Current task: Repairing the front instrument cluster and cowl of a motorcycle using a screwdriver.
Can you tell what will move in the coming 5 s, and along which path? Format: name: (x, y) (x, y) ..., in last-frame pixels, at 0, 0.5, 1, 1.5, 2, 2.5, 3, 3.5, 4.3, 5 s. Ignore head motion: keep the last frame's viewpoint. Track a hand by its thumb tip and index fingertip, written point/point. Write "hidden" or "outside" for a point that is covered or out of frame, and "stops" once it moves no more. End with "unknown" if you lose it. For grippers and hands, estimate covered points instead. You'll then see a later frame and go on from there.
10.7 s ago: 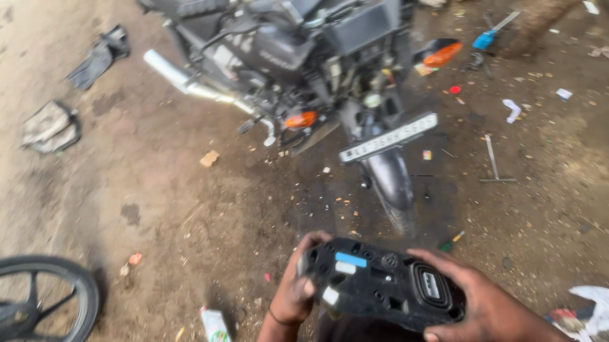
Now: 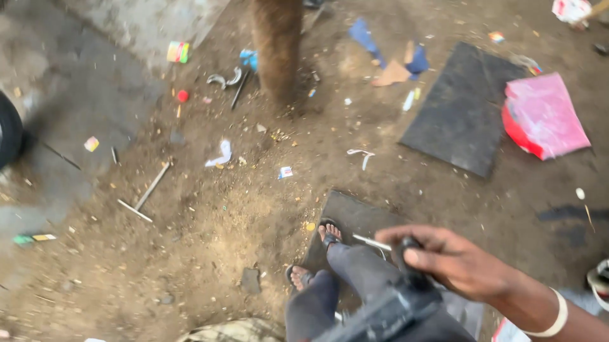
black instrument cluster: (381, 315) (331, 283) (347, 286) (326, 281) (321, 275) (317, 266) (318, 263) (323, 261) (320, 256) (319, 250)
olive green rag: hidden hidden hidden hidden hidden (309, 321) (304, 309) (296, 293) (293, 278) (281, 261)
right hand: (409, 250)/(381, 235) (349, 255)/(341, 253) (333, 257)/(324, 259) (339, 237)/(331, 240) (339, 238)/(329, 239) (325, 229)/(319, 227) (328, 227)/(325, 230) (348, 236)/(345, 234) (352, 241)/(349, 233) (365, 249)/(354, 241)

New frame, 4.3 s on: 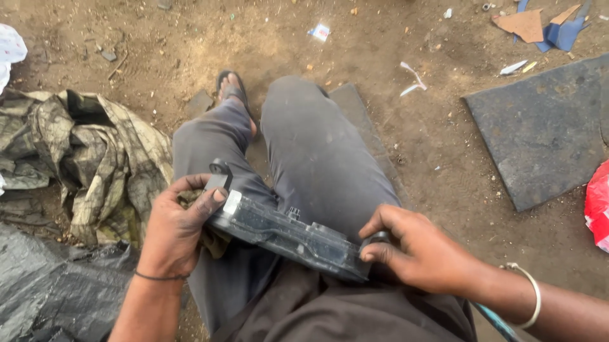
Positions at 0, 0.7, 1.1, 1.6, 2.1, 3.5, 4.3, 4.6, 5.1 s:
black instrument cluster: (290, 237) (298, 229) (308, 227) (294, 248) (297, 244) (290, 279) (290, 277) (293, 279) (288, 263)
olive green rag: (214, 241) (212, 199) (218, 206) (205, 214) (214, 204) (242, 341) (266, 295) (267, 293) (260, 272)
left hand: (219, 193)/(219, 181) (216, 179)/(224, 156) (228, 162)/(231, 148) (240, 161)/(232, 180) (251, 163)/(237, 168) outside/(301, 313) outside/(340, 318) (331, 340)/(344, 312) (327, 325)/(341, 292)
right hand: (365, 251)/(368, 233) (384, 285)/(373, 256) (396, 289)/(384, 244) (388, 289)/(360, 252) (375, 279)/(364, 265) outside/(380, 332) outside/(373, 329) (403, 339)/(376, 321) (390, 321)/(375, 308)

